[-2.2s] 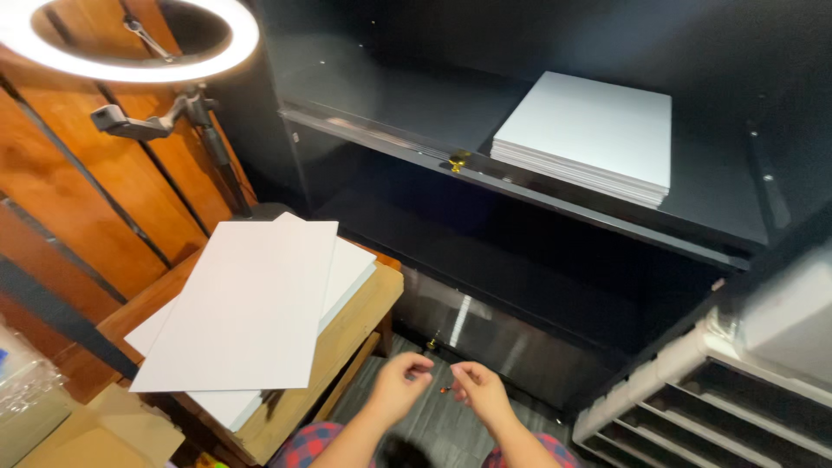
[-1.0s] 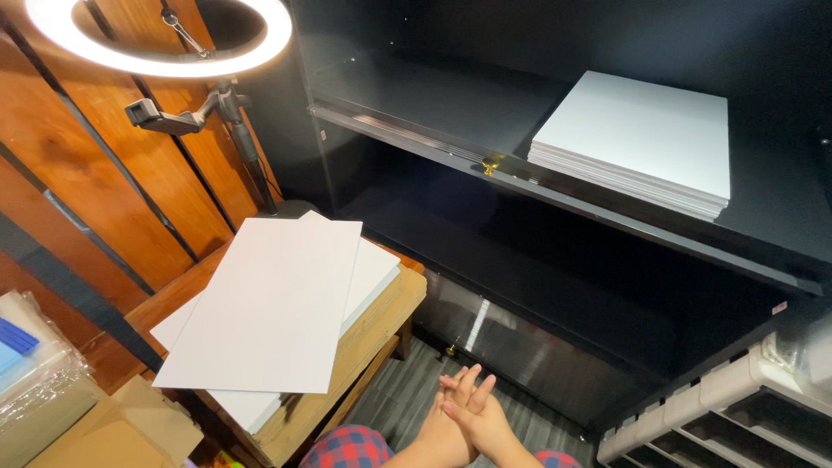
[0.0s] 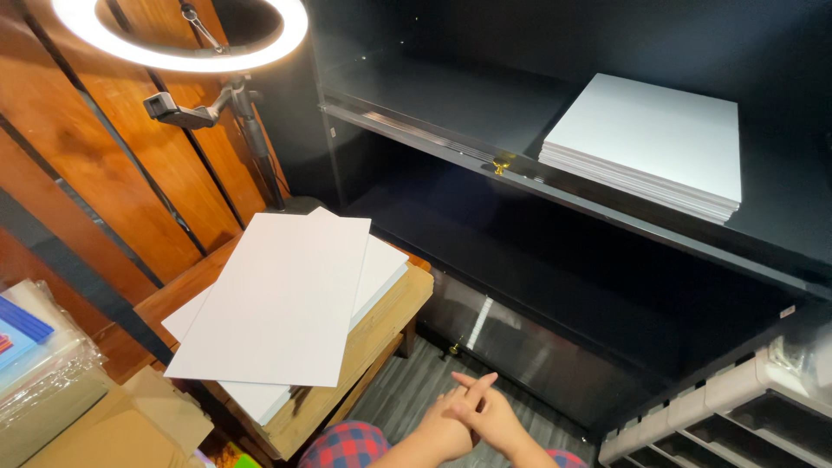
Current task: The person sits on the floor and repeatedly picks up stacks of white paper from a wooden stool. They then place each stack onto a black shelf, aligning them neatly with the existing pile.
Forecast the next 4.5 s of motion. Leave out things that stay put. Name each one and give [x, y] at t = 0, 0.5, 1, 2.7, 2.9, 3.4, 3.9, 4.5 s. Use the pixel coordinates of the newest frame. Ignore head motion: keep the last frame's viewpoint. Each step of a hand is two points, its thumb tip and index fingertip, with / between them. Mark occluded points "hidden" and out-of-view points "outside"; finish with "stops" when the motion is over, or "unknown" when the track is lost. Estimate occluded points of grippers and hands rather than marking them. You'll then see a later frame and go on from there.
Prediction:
left hand: [480, 423]/[493, 376] [472, 414]/[483, 369] [490, 443]/[479, 362] [303, 385]/[294, 394] [195, 324]/[181, 332] [195, 349]/[176, 340] [197, 355]/[170, 343] [197, 356]/[168, 344]
right hand: [451, 405]/[452, 375] [470, 406]/[450, 371] [466, 392]/[455, 372] [413, 339]/[425, 344] [403, 332]/[412, 328] [344, 344]/[366, 313] [331, 358]/[355, 322] [327, 364]/[355, 330]

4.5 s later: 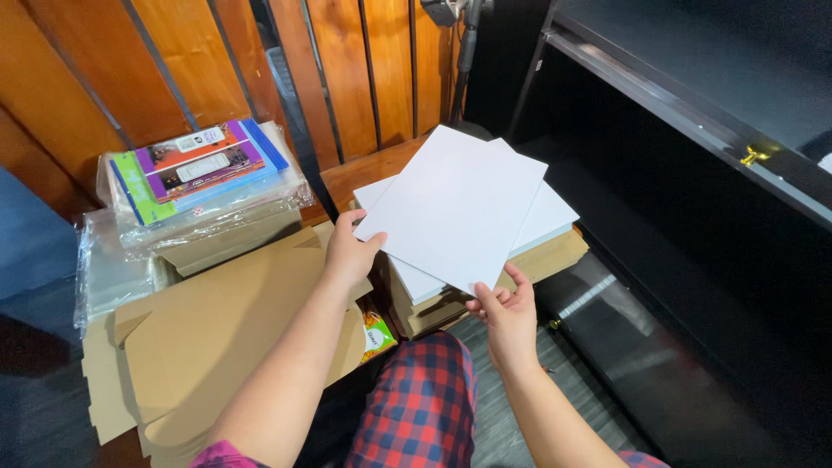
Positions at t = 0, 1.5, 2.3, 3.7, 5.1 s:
thin stack of white paper: [452, 205] outside outside outside outside
left hand: [384, 234]/[361, 215] [731, 189]/[688, 143] outside/[812, 154] outside outside
right hand: [479, 286]/[508, 267] outside outside outside outside

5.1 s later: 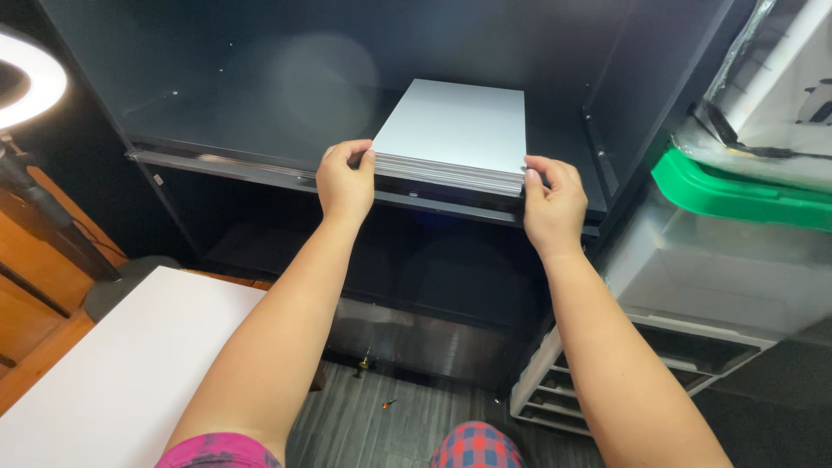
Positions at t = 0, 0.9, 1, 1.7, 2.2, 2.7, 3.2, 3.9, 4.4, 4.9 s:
thin stack of white paper: [455, 122] [427, 129] stops
left hand: [371, 155]/[371, 147] [159, 415]/[160, 404] [152, 433]/[153, 420] [181, 460]/[158, 411] outside/[154, 411] outside/[152, 416] [25, 446]/outside [12, 449]/outside [16, 450]/outside [5, 453]/outside
right hand: [533, 174]/[529, 160] [370, 314]/[363, 312] [345, 331]/[336, 331] [206, 442]/[182, 408] [208, 456]/[177, 411] [205, 459]/[177, 412] [183, 463]/[211, 403] [185, 459]/[216, 401] outside/[213, 403] [159, 454]/[214, 393]

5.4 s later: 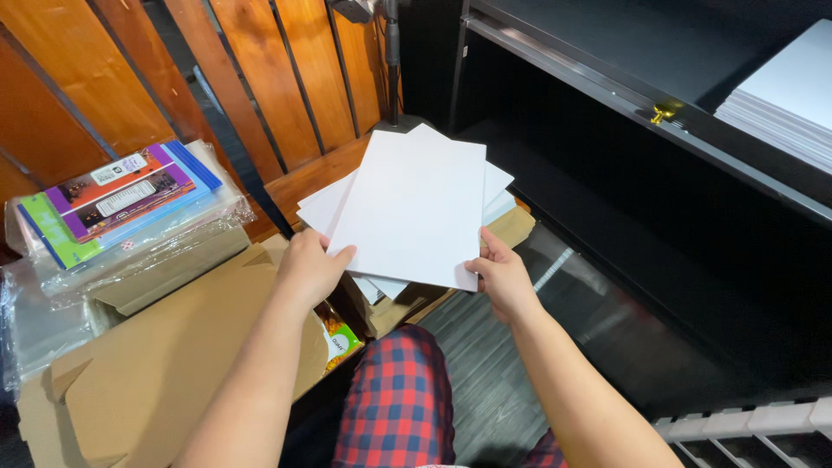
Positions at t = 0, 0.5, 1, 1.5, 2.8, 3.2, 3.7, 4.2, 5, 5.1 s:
thin stack of white paper: [413, 208] [411, 208] [413, 208] [412, 207] [441, 167] [567, 99] [817, 85] outside outside outside
left hand: [349, 248]/[324, 248] [357, 272]/[333, 263] [366, 264]/[356, 243] [367, 265]/[356, 244] [378, 236]/[354, 198] [485, 190]/[444, 121] [711, 183]/[652, 94] [801, 180]/[753, 102] [740, 142]/[721, 103] [743, 141]/[722, 102]
right hand: [458, 263]/[478, 226] [475, 256]/[485, 226] [468, 264]/[472, 239] [469, 263]/[470, 239] [515, 228]/[510, 196] [645, 193]/[657, 155] outside outside outside outside

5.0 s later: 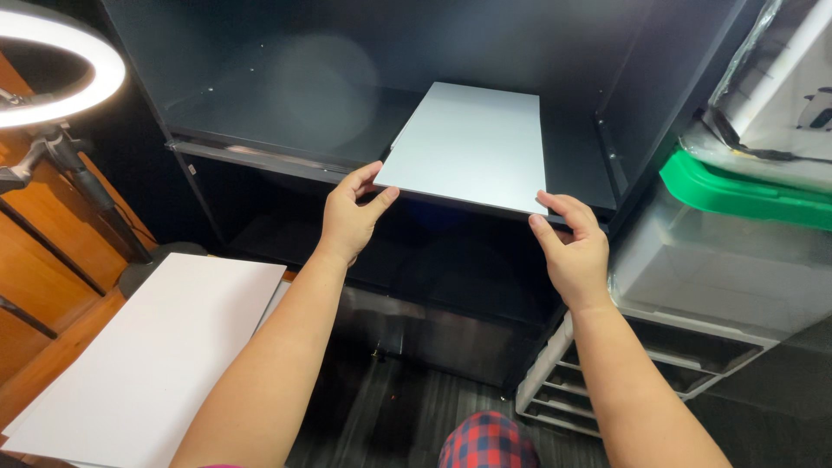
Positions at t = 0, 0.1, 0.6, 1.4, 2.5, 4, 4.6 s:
thin stack of white paper: [471, 143] [472, 140] [477, 126] [481, 117] [481, 117] [214, 223] [214, 223]
left hand: [399, 189]/[379, 164] [401, 187]/[381, 164] [407, 165]/[390, 145] [402, 150]/[395, 139] [398, 148]/[398, 141] [237, 351]/[224, 329] [187, 409]/[180, 392]
right hand: [534, 216]/[544, 193] [534, 213]/[543, 190] [528, 189]/[534, 173] [529, 173]/[534, 159] [531, 172]/[535, 160] [501, 219]/[505, 205] [281, 373]/[269, 366]

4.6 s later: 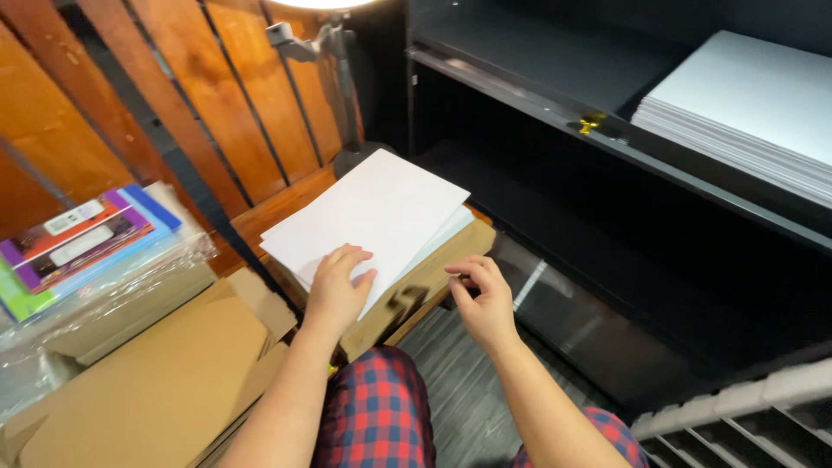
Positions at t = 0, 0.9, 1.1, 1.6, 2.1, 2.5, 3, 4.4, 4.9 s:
left hand: [372, 274]/[370, 260] [358, 273]/[370, 263] [359, 273]/[370, 262] [362, 273]/[370, 262] [363, 273]/[371, 263] [364, 274]/[371, 263] [299, 253]/[286, 234] [317, 285]/[284, 265] [331, 290]/[298, 266]
right hand: [451, 279]/[445, 268] [388, 283]/[383, 269] [388, 285]/[383, 270] [389, 285]/[385, 271] [389, 285]/[385, 271] [389, 286]/[385, 272] [382, 302]/[405, 271] [409, 286]/[433, 257] [420, 274]/[436, 247]

